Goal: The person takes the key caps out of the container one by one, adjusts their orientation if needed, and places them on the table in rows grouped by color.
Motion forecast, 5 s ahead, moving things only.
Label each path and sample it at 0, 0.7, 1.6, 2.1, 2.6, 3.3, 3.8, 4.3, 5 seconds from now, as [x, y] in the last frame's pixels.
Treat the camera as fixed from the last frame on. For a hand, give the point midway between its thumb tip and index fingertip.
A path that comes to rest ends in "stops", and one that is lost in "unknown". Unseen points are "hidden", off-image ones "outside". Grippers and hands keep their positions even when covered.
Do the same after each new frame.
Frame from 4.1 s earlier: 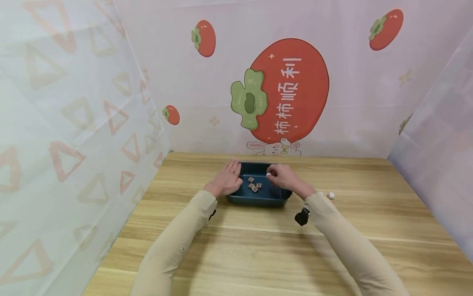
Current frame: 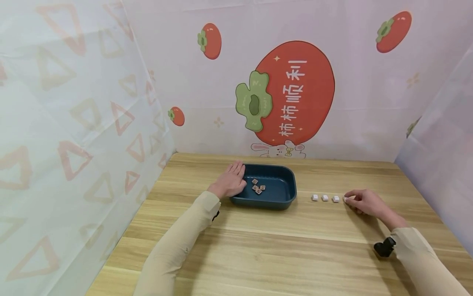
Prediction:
right hand: [347, 200] [342, 190] [311, 183] [294, 183] [280, 185] [266, 188] stops

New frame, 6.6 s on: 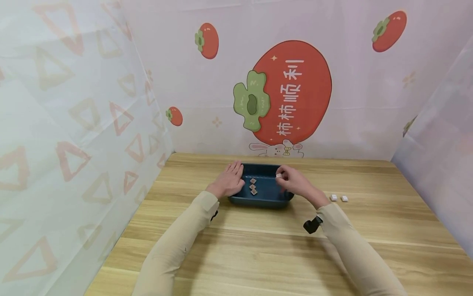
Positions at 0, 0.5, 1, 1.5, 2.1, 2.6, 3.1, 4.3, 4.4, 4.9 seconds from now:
brown key cap: [279, 175] [289, 176] [299, 181] [308, 191] [313, 200] [315, 203] stops
right hand: [277, 179] [288, 179] [298, 185] [308, 195] [313, 202] [314, 205] [315, 206] [301, 194] [298, 193] [284, 189]

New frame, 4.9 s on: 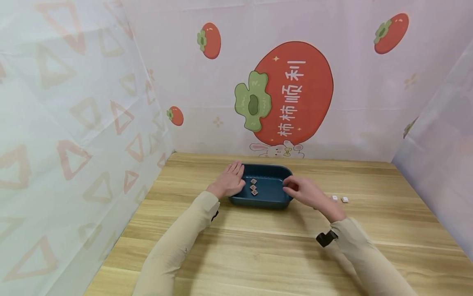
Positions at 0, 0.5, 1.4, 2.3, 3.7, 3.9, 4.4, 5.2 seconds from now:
brown key cap: [254, 192] [254, 192] [254, 192] [255, 191] [261, 187] [265, 185] [274, 181] [297, 183]
right hand: [285, 189] [270, 189] [257, 192] [251, 193] [259, 188] [263, 186] [272, 183] [296, 186]

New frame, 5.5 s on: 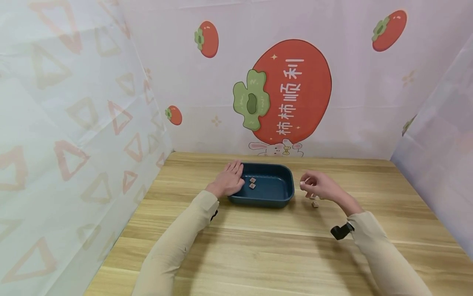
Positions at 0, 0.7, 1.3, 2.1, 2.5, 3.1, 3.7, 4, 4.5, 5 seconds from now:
brown key cap: [302, 183] [318, 194] [324, 203] [325, 205] hidden hidden hidden hidden [325, 204] [325, 204]
right hand: [302, 187] [319, 197] [324, 204] [326, 205] [320, 201] [302, 192] [286, 187] [279, 185] [268, 186] [259, 186]

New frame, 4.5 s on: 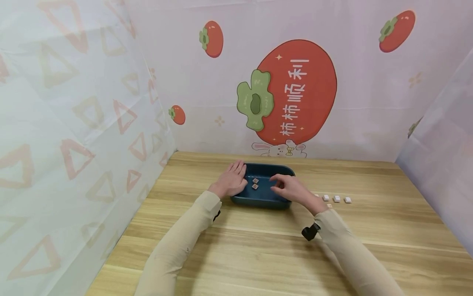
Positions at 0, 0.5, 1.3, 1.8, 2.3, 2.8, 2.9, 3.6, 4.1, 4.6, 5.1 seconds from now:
brown key cap: [255, 186] [255, 186] [255, 186] [255, 186] [256, 186] [259, 185] [259, 185] [262, 183] [266, 181] [276, 181] [291, 181]
right hand: [271, 187] [262, 187] [255, 187] [254, 187] [254, 188] [256, 187] [257, 187] [261, 184] [265, 183] [275, 184] [290, 183]

